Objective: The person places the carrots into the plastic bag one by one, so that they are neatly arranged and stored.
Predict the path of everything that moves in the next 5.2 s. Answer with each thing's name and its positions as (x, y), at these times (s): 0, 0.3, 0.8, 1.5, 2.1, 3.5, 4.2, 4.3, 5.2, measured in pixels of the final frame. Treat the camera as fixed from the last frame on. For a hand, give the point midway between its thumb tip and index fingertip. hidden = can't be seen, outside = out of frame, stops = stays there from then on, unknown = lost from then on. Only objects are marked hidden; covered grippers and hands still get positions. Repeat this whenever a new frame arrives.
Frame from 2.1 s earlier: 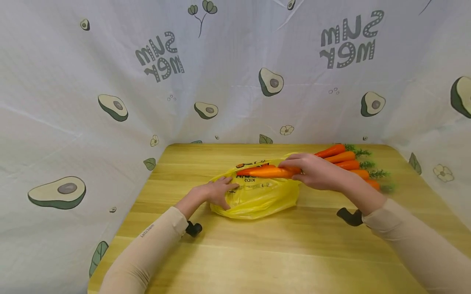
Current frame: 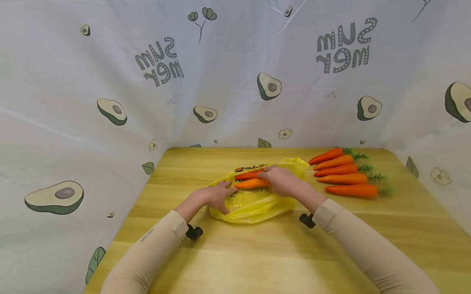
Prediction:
red-orange carrot: (355, 191) (355, 191) (355, 191) (355, 191) (355, 191) (355, 191) (355, 191) (344, 187) (344, 186)
right hand: (272, 182) (273, 182) (268, 185) (288, 179) (316, 170) (354, 176) (364, 182) (365, 183) (371, 190)

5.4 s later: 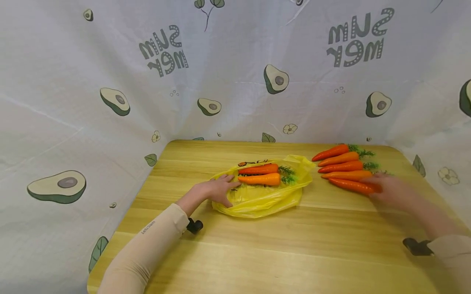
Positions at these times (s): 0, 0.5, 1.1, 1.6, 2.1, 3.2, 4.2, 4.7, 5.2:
red-orange carrot: (354, 186) (352, 188) (352, 187) (350, 183) (344, 179) (318, 168) (287, 171) (275, 173) (267, 177)
right hand: (377, 190) (376, 190) (376, 190) (373, 188) (366, 182) (340, 173) (304, 172) (292, 176) (281, 179)

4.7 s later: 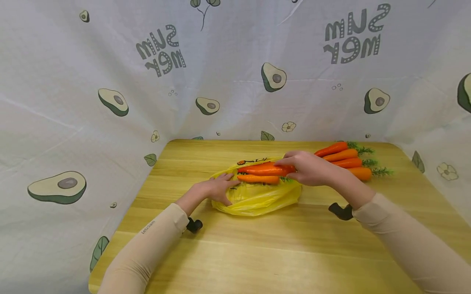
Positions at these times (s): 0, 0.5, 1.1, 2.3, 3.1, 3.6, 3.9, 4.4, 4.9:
red-orange carrot: (270, 170) (262, 174) (257, 183) stops
right hand: (290, 173) (279, 177) (275, 182) (273, 189) (275, 190) (275, 191) (274, 189) (274, 188) (271, 195)

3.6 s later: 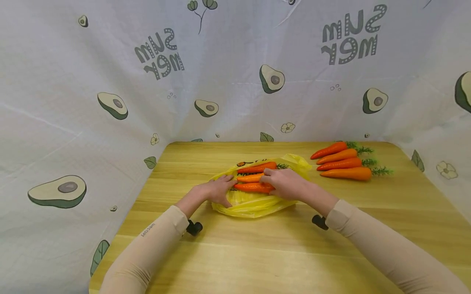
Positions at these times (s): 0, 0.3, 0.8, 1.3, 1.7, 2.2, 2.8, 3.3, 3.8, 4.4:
right hand: (275, 192) (274, 190) (274, 189) (271, 196) (271, 199) (272, 200) (273, 200) (280, 191) (306, 173) (335, 163)

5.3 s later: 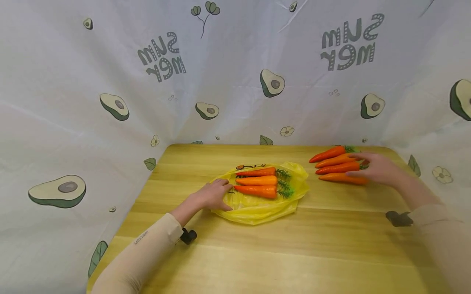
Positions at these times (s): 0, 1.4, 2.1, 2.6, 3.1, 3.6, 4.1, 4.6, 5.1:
light orange carrot: (344, 178) (343, 176) (342, 177) (342, 176) (341, 173) (342, 172) (342, 169) (336, 168) (324, 167)
right hand: (357, 167) (367, 177) (367, 177) (369, 178) (369, 176) (370, 173) (369, 171) (361, 171) (347, 172)

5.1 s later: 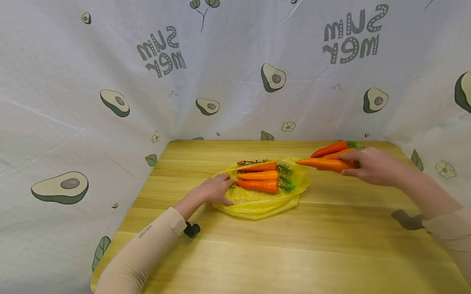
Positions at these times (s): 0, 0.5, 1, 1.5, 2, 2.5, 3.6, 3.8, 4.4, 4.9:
light orange carrot: (326, 164) (307, 169) (289, 175) (273, 179) (261, 186) (256, 193) (253, 195) (254, 196) (256, 196) (258, 196)
right hand: (349, 168) (329, 174) (311, 180) (294, 184) (283, 193) (275, 197) (273, 199) (273, 197) (275, 195) (278, 174)

